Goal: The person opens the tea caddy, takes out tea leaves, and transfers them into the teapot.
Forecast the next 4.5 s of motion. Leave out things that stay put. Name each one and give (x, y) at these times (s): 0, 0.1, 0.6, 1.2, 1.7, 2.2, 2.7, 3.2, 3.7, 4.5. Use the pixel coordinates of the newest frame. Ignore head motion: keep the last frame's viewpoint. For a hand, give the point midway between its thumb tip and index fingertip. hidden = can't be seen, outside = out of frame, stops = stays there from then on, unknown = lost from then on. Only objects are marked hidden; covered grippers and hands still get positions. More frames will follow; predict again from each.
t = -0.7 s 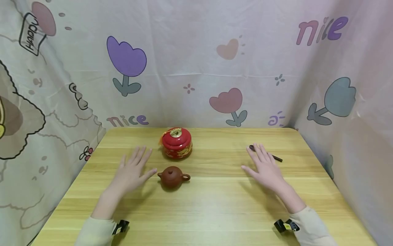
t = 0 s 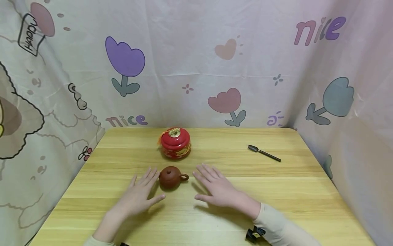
brown clay teapot: (170, 179) (170, 179) (174, 179) (189, 177) (203, 175) (213, 173) (219, 172) stops
brown clay teapot lid: (170, 172) (170, 172) (173, 171) (189, 170) (203, 168) (213, 166) (220, 166) stops
right hand: (190, 185) (186, 187) (181, 188) (198, 185) (213, 183) (223, 181) (230, 181) (230, 180) (229, 172) (221, 160)

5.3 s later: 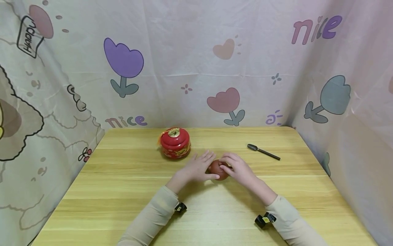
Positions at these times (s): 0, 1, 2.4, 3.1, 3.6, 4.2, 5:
brown clay teapot lid: (219, 165) (229, 158) (243, 170) (243, 172) (246, 172) stops
right hand: (217, 166) (228, 157) (242, 169) (242, 172) (241, 165) (223, 150) (190, 141)

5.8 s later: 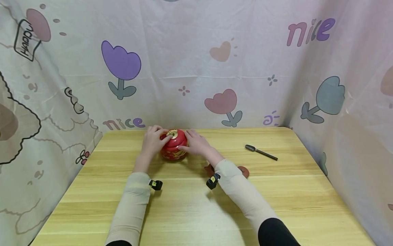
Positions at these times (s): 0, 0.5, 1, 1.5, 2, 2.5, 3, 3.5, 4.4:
red tea caddy lid with gold tassel: (173, 137) (174, 138) (173, 137) (168, 131) (158, 133) (150, 139) (146, 146) (146, 151) (147, 154)
left hand: (165, 135) (166, 134) (166, 133) (160, 128) (148, 129) (140, 135) (135, 143) (136, 147) (137, 152)

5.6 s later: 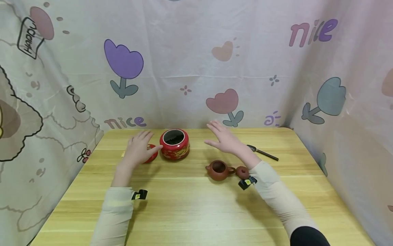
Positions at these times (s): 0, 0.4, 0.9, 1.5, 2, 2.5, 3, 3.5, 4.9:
dark tea scoop: (262, 152) (262, 152) (262, 152) (262, 152) (262, 152) (265, 154) (263, 153) (259, 146) (216, 132)
left hand: (152, 140) (161, 139) (166, 138) unknown
right hand: (202, 133) (224, 136) (245, 141) (262, 147) (267, 153) (269, 160) (270, 159) (267, 150) (221, 132)

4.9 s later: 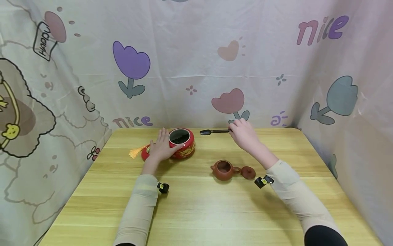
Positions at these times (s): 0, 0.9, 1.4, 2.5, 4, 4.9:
dark tea scoop: (218, 131) (191, 132) (187, 133) (185, 135) (191, 132) (196, 129)
right hand: (226, 131) (199, 129) (192, 128) (185, 134) (195, 128) (201, 126)

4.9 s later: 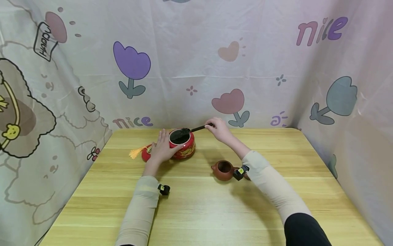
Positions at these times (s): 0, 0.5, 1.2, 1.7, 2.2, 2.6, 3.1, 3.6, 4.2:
dark tea scoop: (196, 129) (207, 129) (225, 137) (233, 148) (238, 159) (238, 163) (237, 162) stops
right hand: (201, 126) (213, 127) (233, 135) (243, 147) (246, 157) (246, 162) (242, 161) (241, 159) (247, 157)

